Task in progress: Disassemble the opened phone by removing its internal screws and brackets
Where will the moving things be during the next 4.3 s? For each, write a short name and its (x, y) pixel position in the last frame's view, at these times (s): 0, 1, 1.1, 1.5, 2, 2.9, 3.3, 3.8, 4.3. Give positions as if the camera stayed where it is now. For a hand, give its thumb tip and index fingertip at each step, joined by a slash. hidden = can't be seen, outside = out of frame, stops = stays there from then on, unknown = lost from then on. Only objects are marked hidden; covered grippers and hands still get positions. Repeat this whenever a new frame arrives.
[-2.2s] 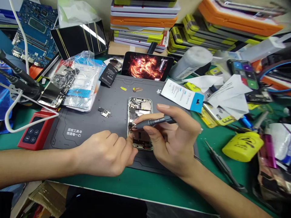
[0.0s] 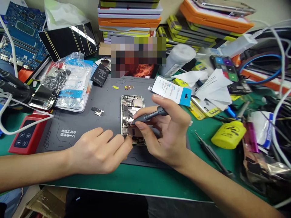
dark gray precision screwdriver: (148, 116) (153, 112) (161, 110) (159, 111) (151, 113) (161, 111) (160, 113) (175, 111) (194, 106)
left hand: (127, 147)/(127, 138) (120, 130)/(121, 130) (119, 130)/(124, 125) (123, 133)/(123, 129) (119, 132)/(124, 126) (124, 134)/(124, 128) (125, 133)/(125, 130) (123, 135)/(127, 132) (123, 127)/(127, 124)
right hand: (139, 125)/(156, 100) (144, 120)/(159, 91) (150, 118)/(165, 89) (149, 121)/(164, 95) (143, 121)/(153, 96) (150, 119)/(166, 93) (152, 119)/(168, 92) (171, 115)/(198, 85) (183, 112)/(215, 79)

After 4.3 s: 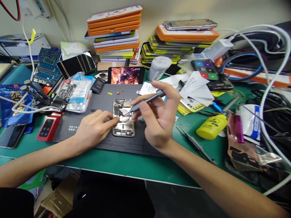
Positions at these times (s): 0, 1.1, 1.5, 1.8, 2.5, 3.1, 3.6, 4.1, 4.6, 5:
dark gray precision screwdriver: (145, 101) (142, 103) (143, 103) (145, 102) (142, 104) (138, 106) (139, 106) (125, 116) (122, 117) (120, 118)
left hand: (114, 122)/(118, 120) (118, 123)/(119, 122) (117, 123)/(118, 127) (120, 122)/(120, 125) (104, 106)/(102, 109) (100, 107)/(103, 104) (95, 104)/(102, 102) (111, 113)/(109, 116) (112, 119)/(108, 123) (112, 120)/(110, 122)
right hand: (141, 106)/(151, 85) (138, 107)/(146, 87) (137, 108)/(146, 87) (139, 106)/(149, 86) (137, 108)/(144, 89) (133, 111)/(140, 92) (134, 110)/(141, 91) (121, 124)/(125, 101) (119, 126)/(118, 107) (119, 126)/(115, 108)

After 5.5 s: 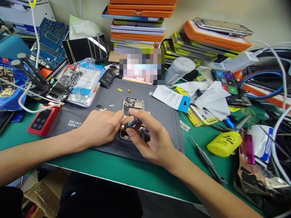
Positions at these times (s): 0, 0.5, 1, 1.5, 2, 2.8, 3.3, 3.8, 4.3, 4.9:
dark gray precision screwdriver: (132, 124) (134, 120) (132, 123) (135, 121) (141, 120) (144, 119) (140, 121) (136, 126) (138, 122) (152, 119)
left hand: (121, 120)/(116, 122) (118, 122)/(116, 122) (117, 121)/(117, 121) (121, 119)/(119, 119) (120, 128)/(120, 128) (123, 124)/(121, 127) (123, 127)/(124, 129) stops
right hand: (128, 131)/(132, 110) (131, 131)/(136, 106) (129, 131)/(130, 111) (136, 131)/(138, 107) (132, 129)/(150, 106) (137, 128)/(154, 104) (135, 130)/(144, 108) (136, 132)/(134, 112) (127, 132)/(142, 108) (136, 127)/(164, 107)

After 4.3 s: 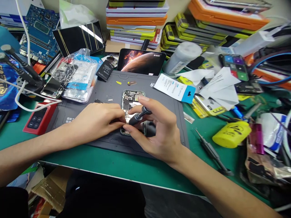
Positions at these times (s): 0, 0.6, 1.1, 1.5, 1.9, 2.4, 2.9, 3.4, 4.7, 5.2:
dark gray precision screwdriver: (138, 116) (153, 112) (156, 111) (156, 110) (155, 111) (155, 111) (154, 112) (155, 113) (156, 110) (145, 116)
left hand: (124, 123)/(121, 125) (124, 123)/(123, 124) (126, 126)/(121, 126) (118, 111)/(113, 112) (110, 106)/(106, 107) (110, 107)/(109, 107) (108, 106)/(110, 108) (109, 102)/(110, 104) (125, 111)/(121, 114) (123, 109)/(118, 118)
right hand: (127, 127)/(142, 101) (136, 122)/(167, 97) (139, 119)/(172, 93) (139, 119)/(172, 92) (138, 121)/(166, 95) (138, 121)/(164, 96) (138, 122)/(164, 96) (138, 122)/(165, 96) (140, 120)/(170, 92) (133, 125)/(149, 100)

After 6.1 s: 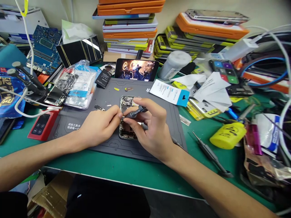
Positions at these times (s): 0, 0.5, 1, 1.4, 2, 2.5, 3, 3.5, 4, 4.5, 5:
dark gray precision screwdriver: (135, 113) (133, 112) (126, 112) (128, 114) (129, 113) (131, 113) (135, 111) (158, 103) (167, 89) (169, 96) (189, 110)
gray precision screwdriver: (154, 131) (154, 131) (154, 131) (154, 131) (154, 131) (154, 131) (154, 131) (154, 131) (154, 131) (154, 131) (146, 150)
white and blue packaging box: (170, 93) (170, 93) (170, 93) (170, 93) (170, 93) (170, 93) (170, 93) (170, 93) (170, 93) (170, 93) (178, 93)
left hand: (120, 115)/(115, 122) (115, 118)/(109, 126) (116, 122)/(109, 128) (117, 120)/(112, 127) (118, 116)/(116, 120) (119, 117)/(120, 117) (121, 125)/(122, 122) (121, 119)/(120, 122) (123, 117)/(114, 126) (124, 122)/(117, 125) (123, 113)/(115, 122)
right hand: (127, 121)/(134, 100) (125, 121)/(129, 102) (124, 121)/(120, 102) (132, 123)/(124, 102) (133, 121)/(127, 99) (132, 122)/(133, 97) (132, 121)/(140, 96) (148, 113)/(167, 78) (162, 98)/(163, 78) (167, 103)/(167, 90) (141, 139)/(152, 138)

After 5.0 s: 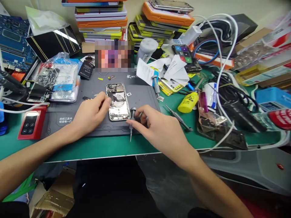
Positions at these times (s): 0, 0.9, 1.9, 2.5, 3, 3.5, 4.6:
gray precision screwdriver: (132, 123) (152, 100) hidden (160, 102) stops
slim dark precision screwdriver: (178, 119) hidden (167, 100) (127, 98) (124, 98) (116, 109) (118, 105)
white and blue packaging box: (147, 73) (142, 78) stops
left hand: (110, 100)/(104, 109) (110, 99)/(103, 109) (109, 101)/(106, 106) (107, 100)/(107, 104) (108, 102)/(104, 109) (108, 104)/(105, 110) (110, 104)/(106, 111)
right hand: (128, 119)/(137, 116) (154, 101)/(153, 98) (159, 103)/(161, 98) (127, 90)/(129, 73) (117, 105)/(121, 81) (118, 114)/(109, 100) (117, 113)/(113, 93)

